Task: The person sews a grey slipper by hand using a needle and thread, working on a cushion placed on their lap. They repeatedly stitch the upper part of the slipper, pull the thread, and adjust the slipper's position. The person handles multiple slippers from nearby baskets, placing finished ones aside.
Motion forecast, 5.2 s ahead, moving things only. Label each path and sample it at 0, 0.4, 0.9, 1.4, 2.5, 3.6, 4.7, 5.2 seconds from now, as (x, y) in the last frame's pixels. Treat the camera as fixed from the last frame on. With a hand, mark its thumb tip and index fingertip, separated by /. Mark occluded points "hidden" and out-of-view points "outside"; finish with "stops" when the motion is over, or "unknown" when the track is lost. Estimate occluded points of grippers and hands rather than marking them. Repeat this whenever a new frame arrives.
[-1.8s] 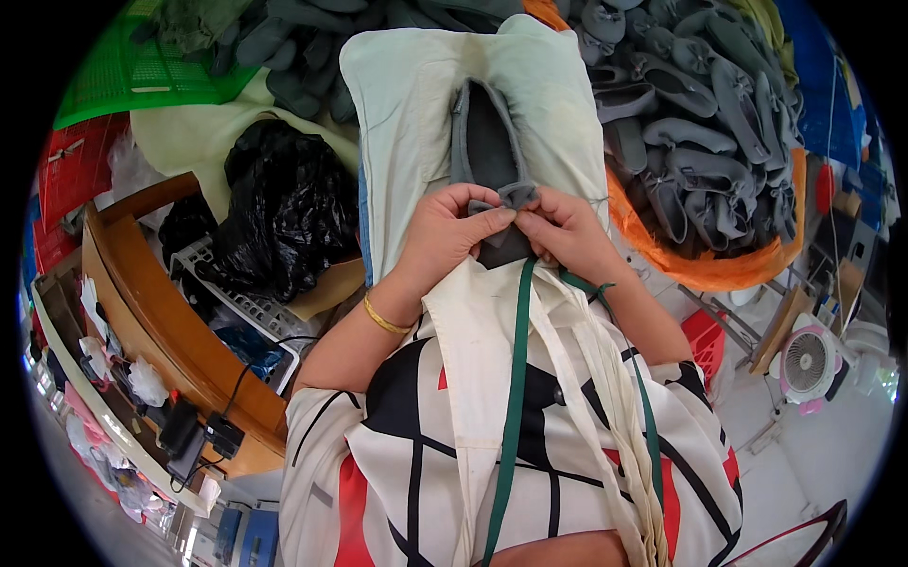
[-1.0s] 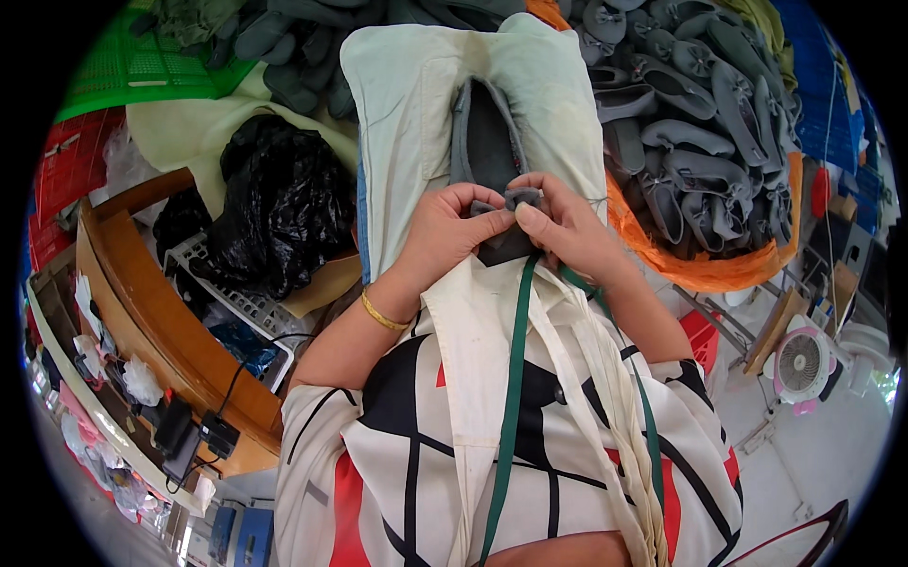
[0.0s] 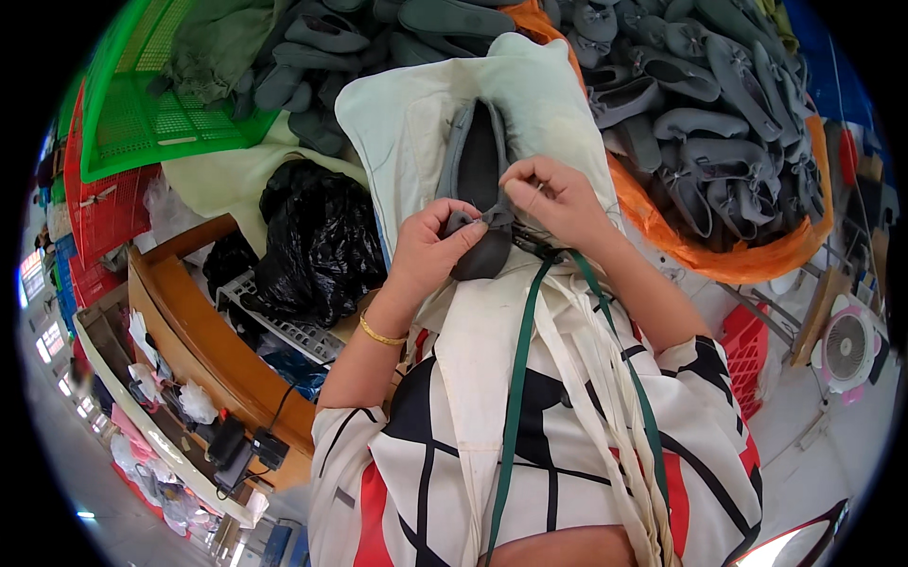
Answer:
sewing needle with thread: (501, 189) (492, 219) (759, 205) (848, 215) (494, 237) (476, 216) hidden (506, 183)
left hand: (482, 228)/(478, 222) (487, 239)/(487, 231) (484, 259)/(486, 245) (483, 249)/(484, 234) (478, 265)/(484, 250) (475, 271)/(487, 253) (484, 252)/(482, 240) (483, 256)/(478, 239)
right hand: (505, 198)/(502, 193) (505, 203)/(519, 212) unknown

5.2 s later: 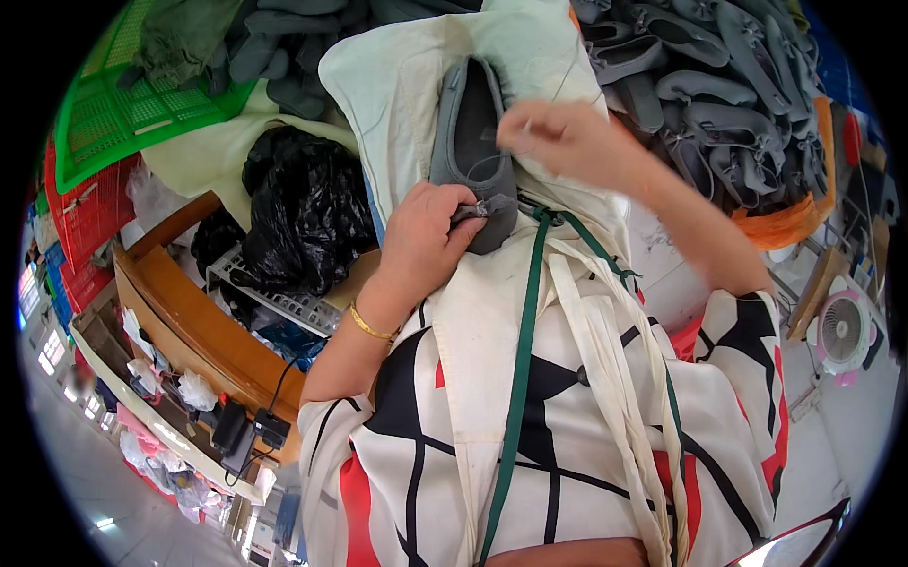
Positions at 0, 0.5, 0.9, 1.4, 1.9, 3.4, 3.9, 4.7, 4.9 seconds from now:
sewing needle with thread: (501, 145) (487, 209) (485, 210) (474, 203) (459, 200) hidden (474, 172) (493, 114) (487, 116)
left hand: (478, 221)/(471, 204) (474, 220)/(465, 213) (472, 221)/(466, 213) (465, 225)/(467, 215) (467, 237)/(478, 218) (470, 214)/(464, 198) (470, 220)/(466, 206) (471, 220)/(435, 204) (465, 226)/(440, 213)
right hand: (519, 133)/(509, 130) (512, 215)/(507, 210) (512, 217)/(509, 214) (495, 218)/(498, 207) (479, 206)/(487, 205) unknown

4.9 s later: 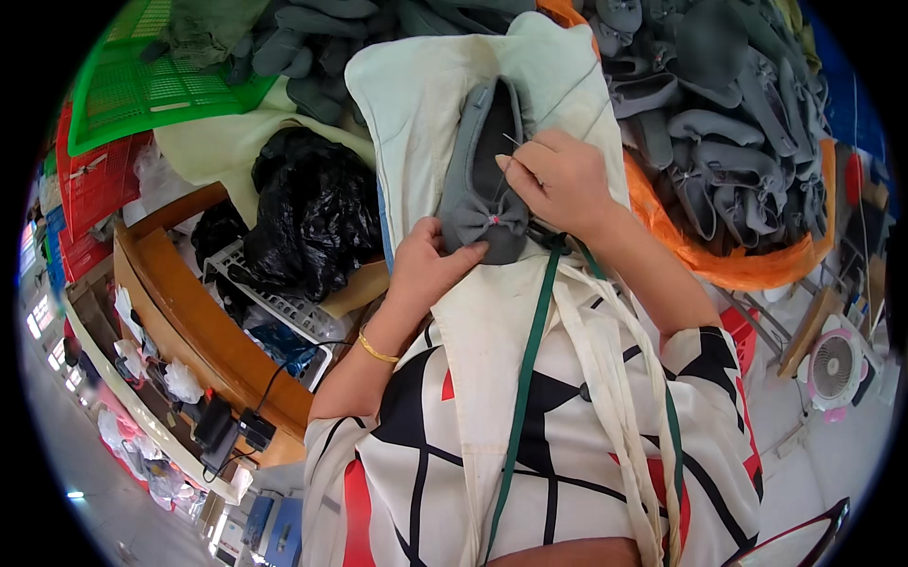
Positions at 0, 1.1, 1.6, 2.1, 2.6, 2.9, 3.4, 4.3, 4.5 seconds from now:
grey slipper with bow: (484, 173) (432, 155) (430, 146) (430, 145) (431, 149) (437, 159) (439, 158) (434, 158) (431, 158)
sewing needle with thread: (511, 139) hidden hidden hidden (447, 74) (473, 104) (522, 118) (430, 131) (422, 127)
left hand: (476, 246)/(451, 231) (413, 142)/(393, 129) (416, 148)/(403, 133) (413, 145)/(400, 139) (398, 109)/(400, 124) (393, 115)/(394, 129) (393, 120)/(385, 117) (401, 119)/(393, 122) (399, 121)/(396, 126)
right hand: (512, 160)/(527, 164) (457, 102)/(457, 72) (439, 139)/(430, 116) (437, 147)/(452, 133) (474, 30)/(467, 57) (519, 54)/(530, 95) (558, 99)/(546, 113) (453, 138)/(447, 140) (442, 142)/(438, 139)

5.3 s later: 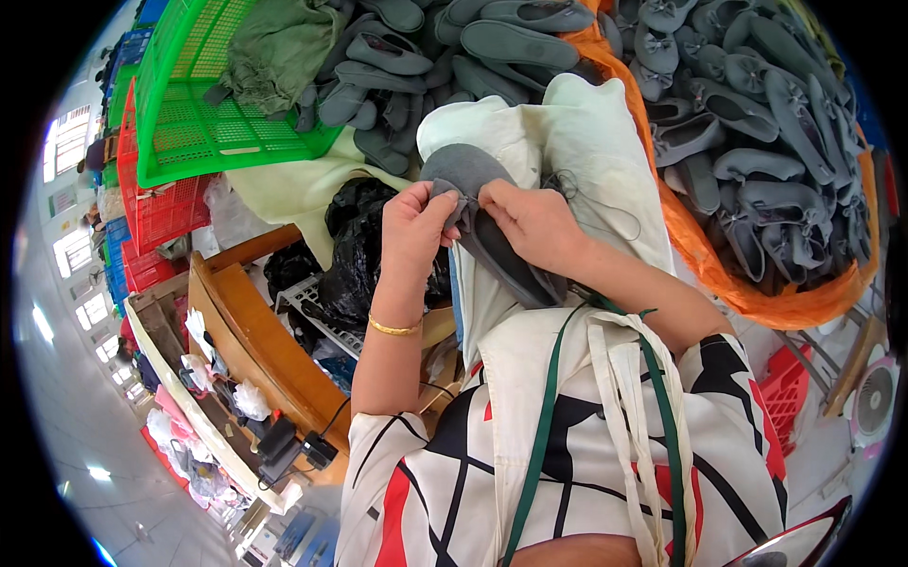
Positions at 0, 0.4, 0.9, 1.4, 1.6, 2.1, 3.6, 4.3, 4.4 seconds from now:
sewing needle with thread: (474, 201) (472, 196) (470, 197) (457, 187) (549, 155) (720, 119) (521, 150) hidden hidden
left hand: (453, 191)/(456, 196) (452, 189)/(458, 195) (448, 190)/(456, 191) (453, 191)/(458, 195) (461, 189)/(462, 195) (455, 190)/(456, 198) (467, 208)/(459, 172) (465, 202)/(469, 177) (467, 205)/(473, 178)
right hand: (492, 208)/(492, 202) (498, 201)/(494, 196) (489, 201)/(489, 194) (470, 187)/(473, 181) (458, 177)/(463, 173) (732, 120)/(737, 124) (519, 179)/(532, 170) (504, 149)/(514, 183) (509, 155)/(521, 188)

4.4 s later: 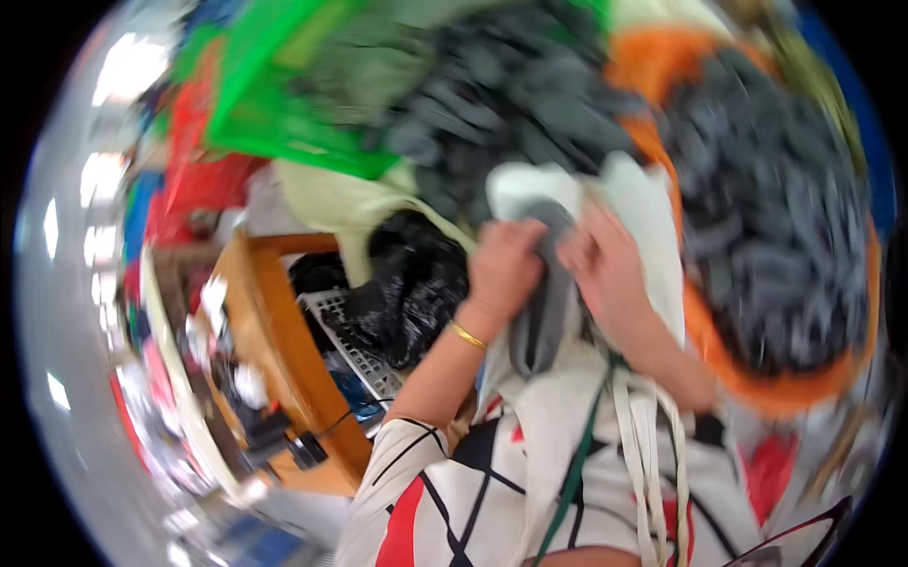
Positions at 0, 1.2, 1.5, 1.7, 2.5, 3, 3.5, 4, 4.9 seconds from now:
grey slipper with bow: (543, 286) (569, 328) (570, 334) (572, 337) (572, 338) (573, 331) (576, 328) (576, 325) (579, 334)
sewing needle with thread: hidden hidden (630, 342) (630, 354) (593, 295) (622, 288) (797, 354) (796, 366) (607, 329)
left hand: (528, 251)/(540, 229) (579, 292)/(582, 286) (595, 284)/(581, 288) (605, 309)/(587, 311) (586, 310)/(579, 311) (578, 291)/(576, 298) (574, 282)/(571, 291) (591, 294)/(587, 282) (608, 308)/(597, 317)
right hand: (589, 215)/(592, 243) (643, 321)/(642, 319) (629, 342)/(639, 339) (636, 348)/(645, 347) (605, 300)/(606, 298) (637, 278)/(634, 282) (810, 359)/(807, 359) (812, 370)/(809, 370) (612, 335)/(619, 332)

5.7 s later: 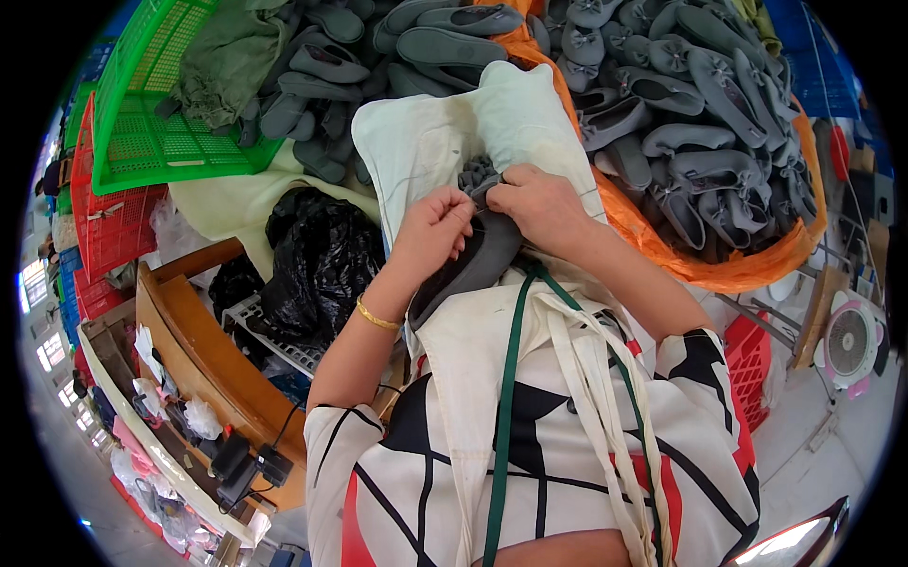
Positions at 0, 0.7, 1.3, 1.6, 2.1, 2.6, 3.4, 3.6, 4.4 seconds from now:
sewing needle with thread: (487, 203) (753, 144) (803, 177) (867, 204) (586, 177) (513, 240) (507, 196) (506, 208) (516, 226)
right hand: (503, 206)/(501, 201) (775, 149)/(773, 159) (823, 190)/(820, 191) (882, 220)/(880, 215) (596, 191)/(596, 181) (514, 253)/(541, 234) (517, 211)/(527, 199) (511, 219)/(533, 207) (527, 239)/(537, 223)

